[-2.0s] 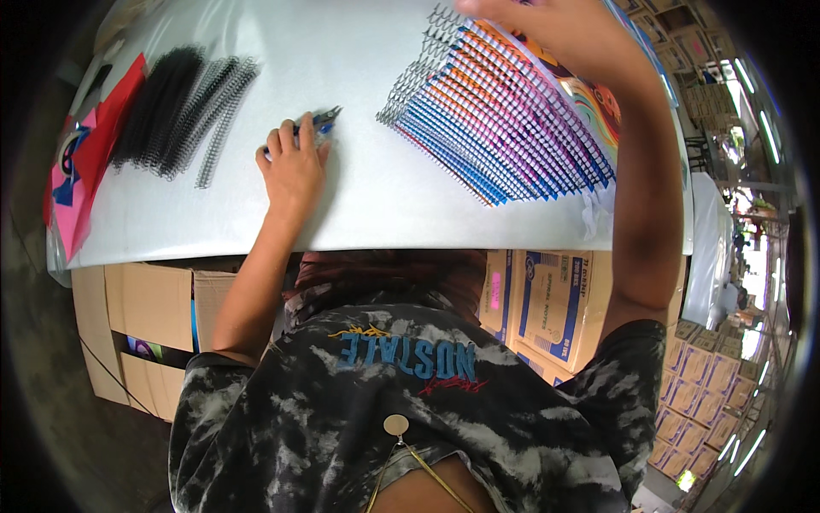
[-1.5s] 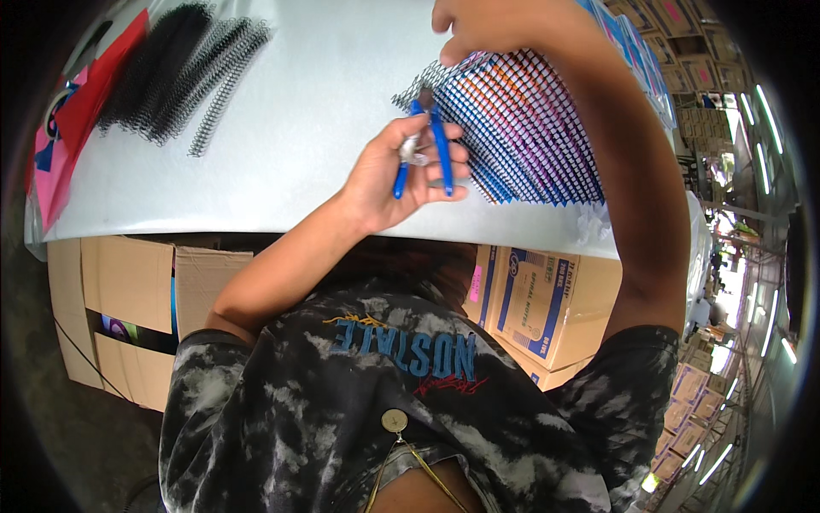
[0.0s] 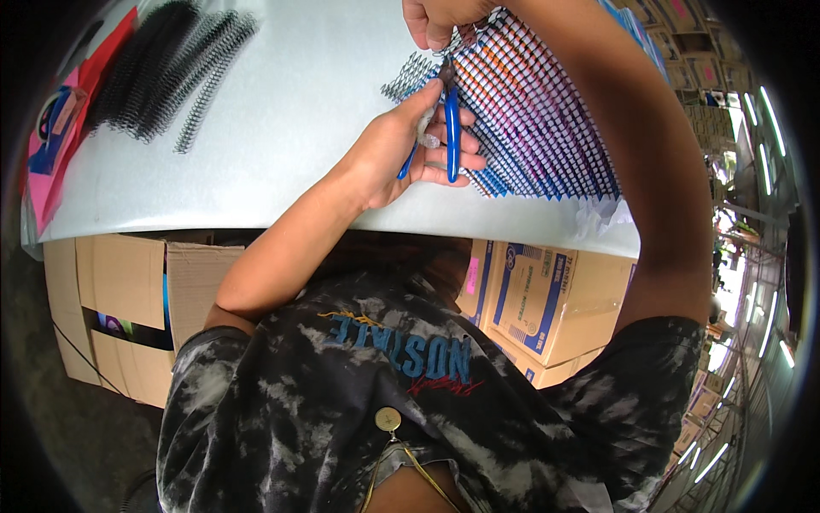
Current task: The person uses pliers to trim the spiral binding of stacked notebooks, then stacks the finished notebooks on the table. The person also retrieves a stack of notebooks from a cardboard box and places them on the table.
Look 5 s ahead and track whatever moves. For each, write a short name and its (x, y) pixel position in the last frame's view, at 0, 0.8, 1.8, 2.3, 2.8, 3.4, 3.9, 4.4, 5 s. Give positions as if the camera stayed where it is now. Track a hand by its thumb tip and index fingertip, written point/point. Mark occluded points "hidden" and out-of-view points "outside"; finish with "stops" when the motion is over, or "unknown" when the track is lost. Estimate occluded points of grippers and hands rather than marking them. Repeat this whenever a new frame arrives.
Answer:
blue-handled pliers: (438, 121) (445, 118) (452, 118) (462, 120) (473, 104) (485, 104) (484, 88) (483, 87) (483, 78)
left hand: (429, 80)/(471, 124) (432, 81)/(474, 127) (434, 81)/(472, 135) (424, 78)/(486, 133) (453, 57)/(502, 110) (467, 53)/(513, 107) (462, 42)/(508, 104) (451, 40)/(503, 101) (431, 26)/(501, 89)
right hand: (452, 46)/(450, 42) (447, 47)/(444, 45) (449, 51)/(444, 49) (450, 50)/(445, 45) (473, 39)/(473, 36) (484, 44)/(483, 39) (458, 37)/(454, 31) (454, 33)/(449, 22) (424, 25)/(410, 14)

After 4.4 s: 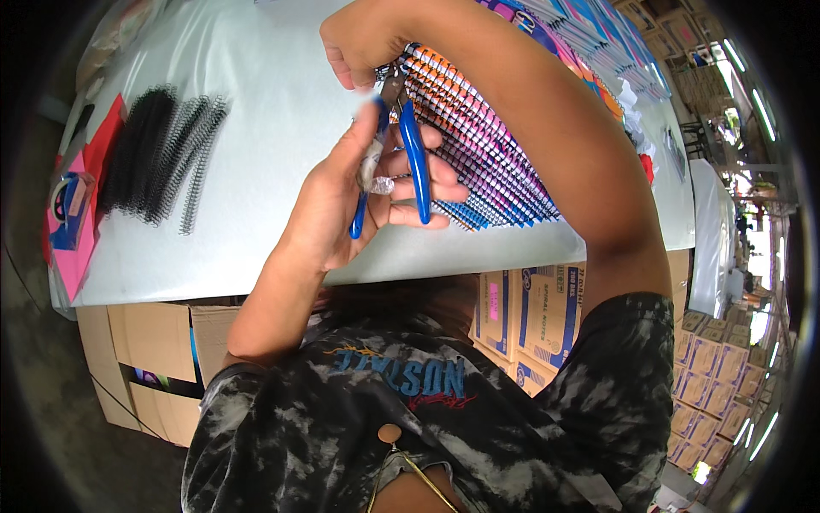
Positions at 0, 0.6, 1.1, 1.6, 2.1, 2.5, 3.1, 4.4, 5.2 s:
blue-handled pliers: (392, 144) (376, 140) (380, 139) (344, 208) (339, 202) (359, 197) (375, 179) (360, 169) (365, 159)
left hand: (359, 104)/(433, 141) (337, 98)/(415, 137) (334, 107)/(416, 149) (327, 186)/(363, 207) (322, 180)/(362, 201) (326, 162)/(393, 194) (347, 146)/(412, 174) (366, 170)/(365, 182) (372, 163)/(365, 175)
right hand: (379, 85)/(377, 73) (356, 82)/(346, 72) (347, 79)/(341, 69) (671, 11)/(670, 13) (644, 115)/(645, 124) (487, 55)/outside (435, 95)/(407, 48) (445, 91)/(413, 43) (446, 94)/(412, 44)

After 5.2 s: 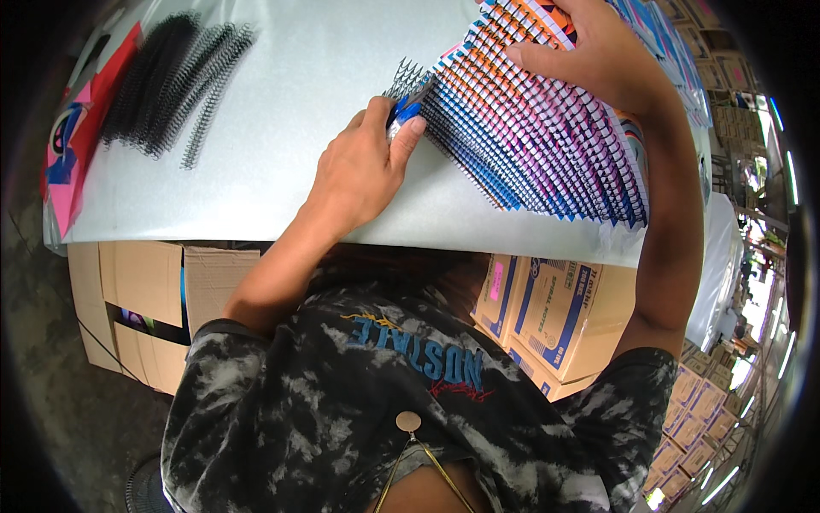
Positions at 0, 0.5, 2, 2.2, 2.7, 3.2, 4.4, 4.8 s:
blue-handled pliers: (407, 110) (423, 127) (433, 124) (438, 96) (441, 111) (426, 107) (454, 87) (450, 79)
left hand: (418, 116)/(402, 128) (397, 81)/(467, 135) (409, 82)/(474, 135) (444, 104)/(435, 118) (408, 68)/(489, 122) (390, 55)/(469, 113) (438, 61)/(476, 103) (410, 31)/(506, 96)

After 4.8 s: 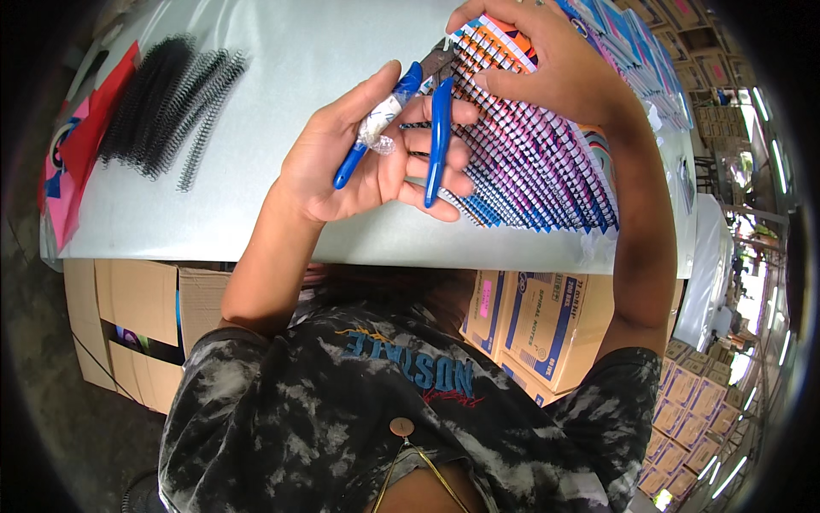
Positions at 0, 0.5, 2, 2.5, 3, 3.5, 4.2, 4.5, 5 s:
blue-handled pliers: (413, 113) (426, 106) (264, 143) stops
stack of orange Glam Girl spiral notebooks: (532, 115) (532, 115) (532, 115) (532, 115) (532, 115) (532, 115) (556, 115) (564, 116) (582, 137)
bunch of black spiral coils: (168, 106) (168, 106) (148, 110) (133, 144) (135, 135) (121, 147) stops
left hand: (385, 64)/(474, 119) (394, 53)/(483, 118) (193, 83)/(148, 72) (166, 112)/(122, 109) (171, 98)/(129, 92) (426, 125)/(421, 50) (447, 87)/(462, 35) (500, 112)/(452, 95) (577, 134)/(524, 92)
right hand: (488, 79)/(464, 30) (487, 81)/(464, 31) outside outside outside (688, 98)/(638, 73) (622, 95)/(577, 86) (627, 97)/(581, 84) (650, 134)/(603, 106)

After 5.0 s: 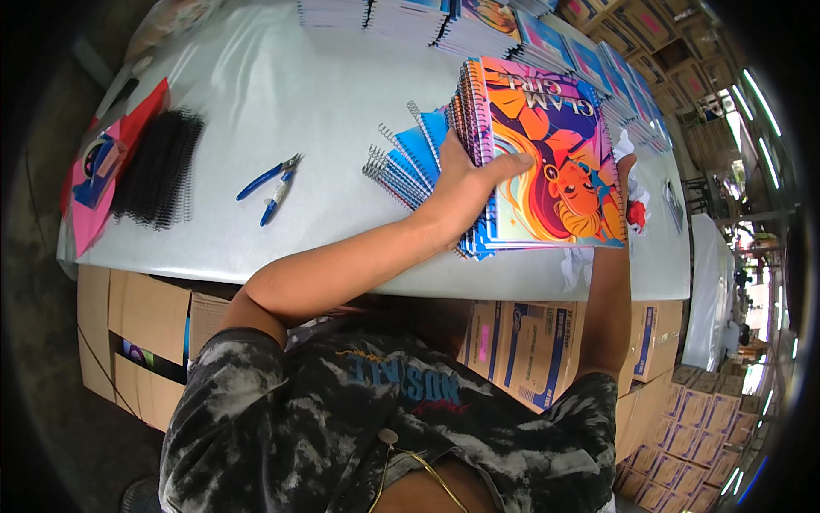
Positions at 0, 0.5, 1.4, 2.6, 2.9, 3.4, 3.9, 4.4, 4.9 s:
blue-handled pliers: (274, 185) (274, 185) (266, 185) (180, 167) stops
stack of orange Glam Girl spiral notebooks: (538, 156) (530, 190) (342, 266) (302, 227) (266, 167) (265, 208) (259, 154) stops
left hand: (525, 151)/(489, 128) (491, 205)/(449, 147) (268, 185)/(260, 155) (208, 224)/(262, 217) (187, 155)/(227, 151) (196, 183)/(235, 168) (201, 168)/(225, 156) (178, 214)/(199, 200) (190, 225)/(211, 211)
right hand: (608, 146)/(565, 131) (625, 203)/(582, 170) (401, 275)/(390, 238) (363, 226)/(370, 181) (320, 158)/(325, 140) (294, 216)/(351, 192) (292, 131)/(308, 120) (311, 236)/(322, 183) (307, 230)/(319, 186)

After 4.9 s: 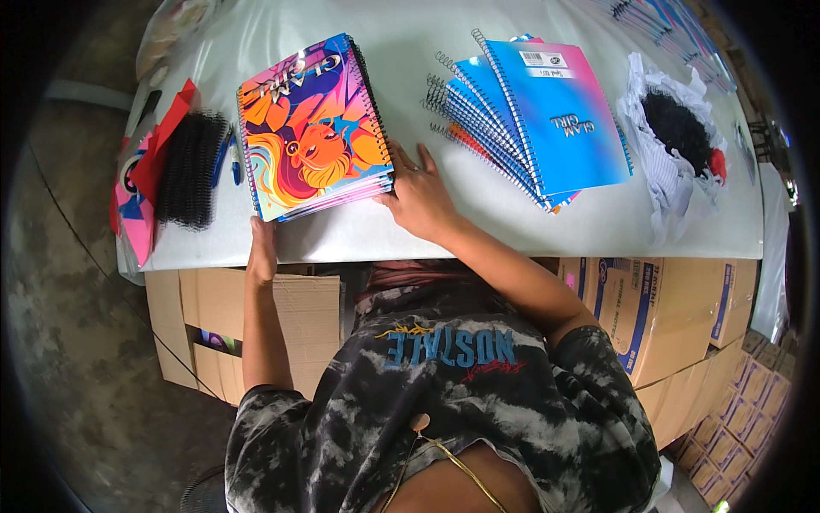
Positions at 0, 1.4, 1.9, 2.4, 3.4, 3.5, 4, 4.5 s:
stack of orange Glam Girl spiral notebooks: (314, 128) (297, 101) (267, 45) (255, 17) (259, 10) (258, 6) outside outside
left hand: (249, 212)/(270, 191) (321, 189)/(273, 187) (292, 104)/(241, 114) (277, 63)/(229, 75) (290, 50)/(230, 66) (289, 45)/(232, 61) (293, 20)/(242, 31) (297, 7)/(248, 18)
right hand: (376, 195)/(382, 147) (363, 160)/(371, 103) (319, 87)/(331, 43) (297, 46)/(323, 2) (309, 58)/(318, 25) (308, 57)/(317, 26) (295, 62)/(296, 38) (290, 63)/(290, 44)

